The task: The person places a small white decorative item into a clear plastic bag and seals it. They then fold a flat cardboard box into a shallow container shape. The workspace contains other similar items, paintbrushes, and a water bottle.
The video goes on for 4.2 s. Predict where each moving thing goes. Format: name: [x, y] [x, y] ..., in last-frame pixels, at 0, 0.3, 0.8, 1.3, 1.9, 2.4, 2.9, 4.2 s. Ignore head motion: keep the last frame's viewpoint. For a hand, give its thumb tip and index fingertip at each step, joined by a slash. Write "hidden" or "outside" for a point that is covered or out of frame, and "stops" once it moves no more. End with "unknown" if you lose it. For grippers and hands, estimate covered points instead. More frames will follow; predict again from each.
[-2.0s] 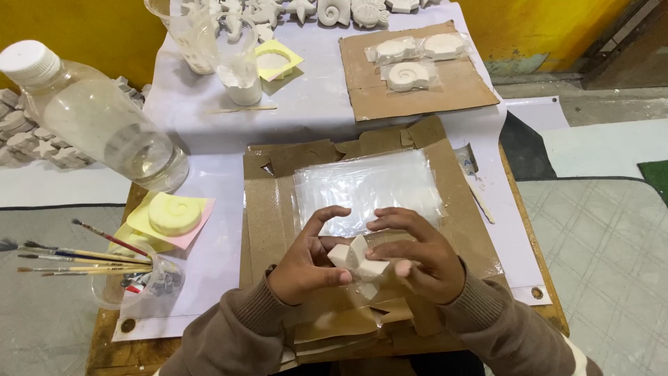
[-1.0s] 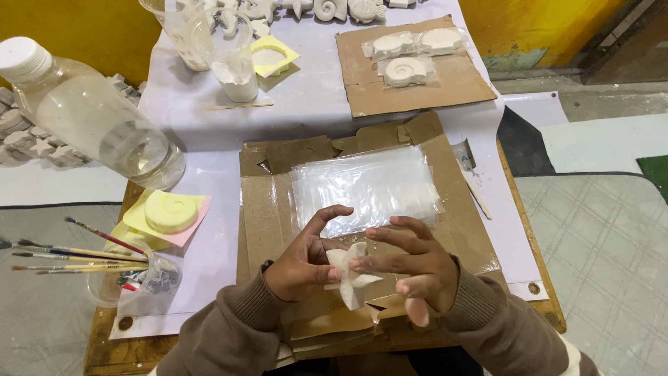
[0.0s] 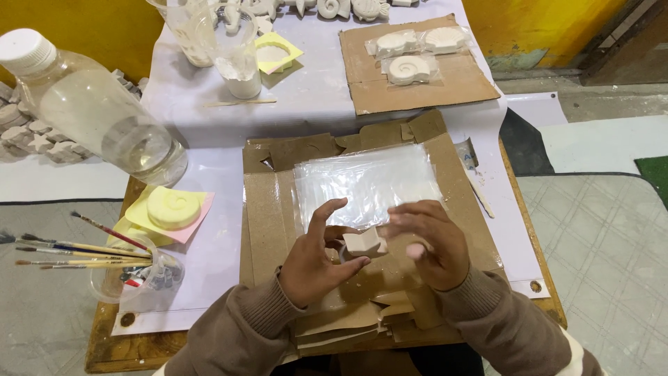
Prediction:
white plaster starfish: [363, 244] [362, 251] [362, 229] [440, 167] [440, 180] [423, 199] [415, 203] [427, 237]
clear plastic bag: hidden hidden hidden hidden hidden [362, 191] [360, 193] [370, 222]
left hand: [367, 264]/[342, 198] [369, 270]/[342, 194] [362, 248]/[331, 192] [343, 232]/[349, 200] [324, 200]/[327, 198] [318, 202]/[313, 175] [316, 187]/[316, 179] [345, 214]/[325, 180]
right hand: [410, 260]/[390, 222] [415, 260]/[379, 215] [368, 237]/[366, 202] [463, 153]/[450, 143] [459, 156]/[441, 147] [429, 166]/[414, 161] [420, 172]/[408, 163] [448, 198]/[433, 196]

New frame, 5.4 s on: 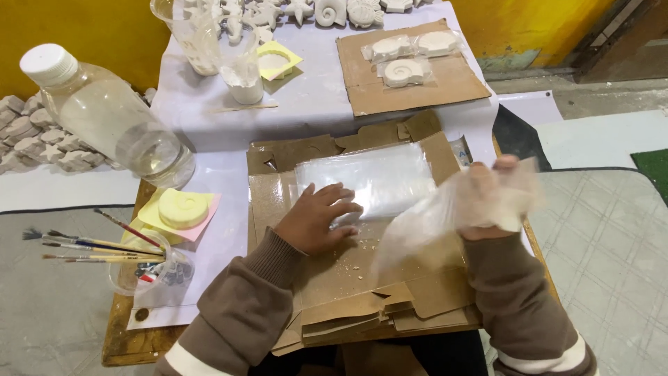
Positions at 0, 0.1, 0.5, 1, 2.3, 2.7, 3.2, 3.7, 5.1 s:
white plaster starfish: [506, 209] [518, 210] [506, 214] [494, 225] [425, 241] [414, 254] [405, 290] hidden [403, 247]
clear plastic bag: [459, 214] [495, 221] [487, 221] [481, 228] [356, 252] [356, 233] [338, 260] [350, 261] [350, 259]
left hand: [354, 231]/[360, 211] [361, 237]/[363, 208] [355, 235]/[361, 193] [337, 212]/[341, 184] [318, 221]/[322, 215] [319, 219]/[321, 220] [312, 188]/[296, 167] [348, 223]/[340, 195] [346, 225]/[354, 217]
right hand: [519, 200]/[510, 159] [543, 232]/[543, 161] [523, 215]/[518, 170] [507, 197]/[496, 178] [407, 200]/[386, 191] [409, 210]/[365, 199] [366, 268]/[371, 274] [381, 224]/[374, 200] [384, 222]/[380, 213]

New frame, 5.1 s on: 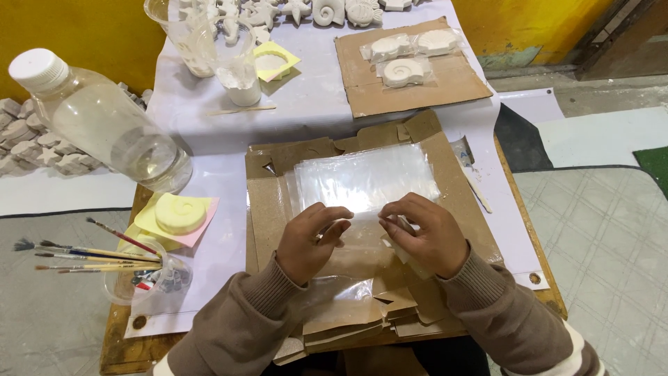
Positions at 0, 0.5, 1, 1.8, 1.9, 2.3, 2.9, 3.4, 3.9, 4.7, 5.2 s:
white plaster starfish: [403, 249] [407, 249] [406, 202] [398, 193] [396, 194] [376, 207] [373, 222] [378, 224] [372, 231] stops
clear plastic bag: [350, 261] [355, 262] [309, 256] [356, 262] [354, 258] [354, 265] stops
left hand: [344, 227]/[352, 218] [347, 238]/[349, 235] [270, 199]/[272, 206] [348, 241]/[351, 238] [348, 239]/[351, 234] [352, 256]/[356, 259] [348, 247]/[354, 248] [346, 250]/[348, 250] [347, 252]/[351, 254] [354, 262]/[354, 261] [351, 256]/[352, 257]
right hand: [384, 223]/[380, 214] [389, 218]/[384, 208] [418, 189]/[402, 177] [411, 195]/[413, 172] [410, 195]/[413, 168] [380, 221]/[385, 187] [377, 233]/[377, 205] [381, 231]/[380, 201] [376, 239]/[372, 211] [377, 236]/[377, 200] [380, 240]/[380, 202]

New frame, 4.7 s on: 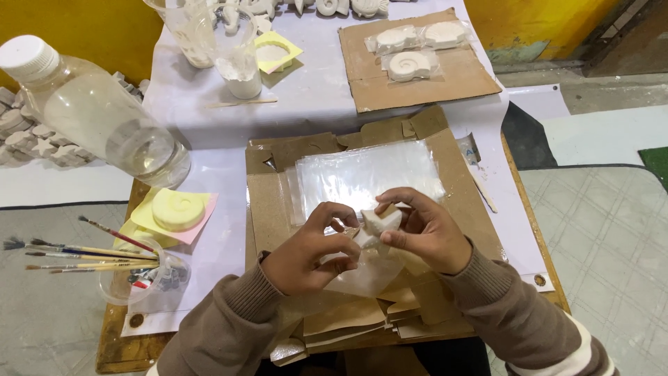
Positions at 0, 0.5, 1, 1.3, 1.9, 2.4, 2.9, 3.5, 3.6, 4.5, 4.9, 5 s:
left hand: [358, 264]/[358, 264] [355, 258]/[356, 260] [355, 258]/[354, 260] [358, 262]/[357, 262] [357, 262]/[354, 261] [354, 250]/[351, 250] [351, 259]/[342, 259] [356, 265]/[363, 266] stops
right hand: [381, 238]/[382, 199] [385, 241]/[385, 202] [384, 242]/[383, 205] [382, 241]/[382, 203] [384, 229]/[388, 195] [383, 238]/[386, 199] [390, 227]/[392, 189] [387, 238]/[393, 198] [389, 235]/[396, 196] [385, 234]/[394, 197] [389, 233]/[404, 200] [385, 237]/[401, 203]

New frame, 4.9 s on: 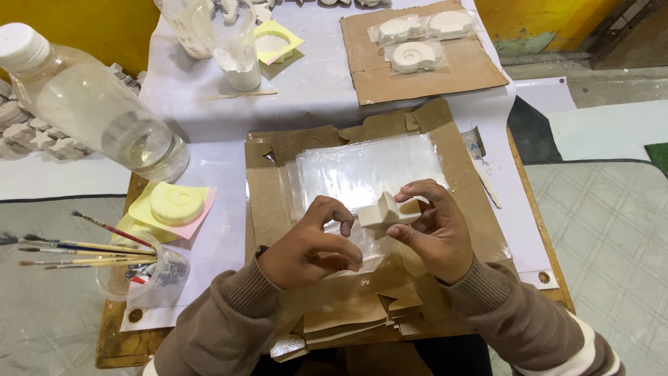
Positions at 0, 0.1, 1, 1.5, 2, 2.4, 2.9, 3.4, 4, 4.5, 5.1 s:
white plaster starfish: [386, 215] [385, 217] [371, 238] [365, 222] [352, 205] [349, 207] [346, 215] [354, 234] [363, 217] [361, 249] [359, 225]
clear plastic bag: [358, 263] [358, 263] [355, 264] [355, 256] [348, 241] [352, 244] [350, 257] [357, 264] [363, 249] [352, 265] [359, 246]
left hand: [360, 264]/[364, 264] [359, 263]/[363, 263] [357, 258]/[358, 256] [365, 255]/[357, 194] [352, 223]/[345, 178] [352, 228]/[337, 168] [352, 225]/[348, 189] [353, 227]/[356, 214] [332, 196]/[342, 196] [337, 208]/[336, 219] [373, 249]/[366, 215]
right hand: [392, 228]/[408, 195] [388, 233]/[404, 198] [376, 258]/[374, 196] [372, 237]/[374, 190] [378, 217]/[372, 189] [381, 213]/[380, 194] [375, 219]/[375, 193] [385, 207]/[378, 190] [363, 231]/[358, 185] [366, 247]/[352, 220] [373, 223]/[370, 201]

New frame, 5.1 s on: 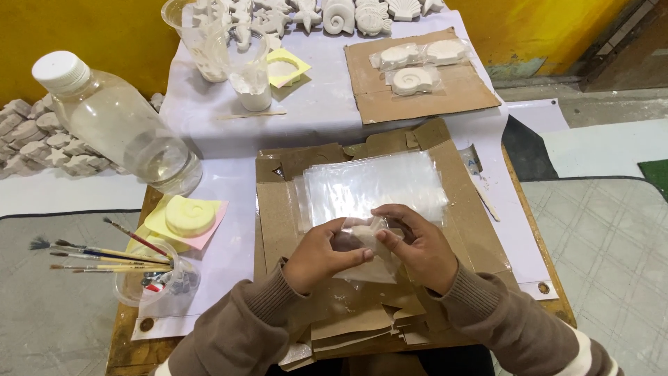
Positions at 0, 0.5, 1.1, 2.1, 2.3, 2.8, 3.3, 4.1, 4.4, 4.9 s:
white plaster starfish: [364, 236] [379, 256] [367, 248] [376, 230] [365, 214] [363, 233] [364, 252] [381, 234] [384, 239] [388, 259]
clear plastic bag: [364, 256] [367, 272] [364, 269] [382, 276] [375, 287] [366, 283] [361, 282] [369, 273] [379, 270] [384, 258]
left hand: [378, 259]/[371, 227] [366, 262]/[368, 235] [369, 272]/[367, 240] [361, 242]/[362, 198] [358, 209]/[361, 188] [355, 209]/[363, 200] [354, 205]/[355, 196] [389, 261]/[375, 213] [391, 260]/[381, 239] [406, 268]/[400, 247]
right hand: [378, 234]/[375, 213] [385, 239]/[374, 231] [391, 227]/[369, 223] [400, 235]/[388, 209] [380, 212]/[378, 186] [365, 216]/[362, 195] [365, 234]/[361, 228] [392, 206]/[385, 203] [392, 200]/[387, 194] [390, 180]/[387, 179]

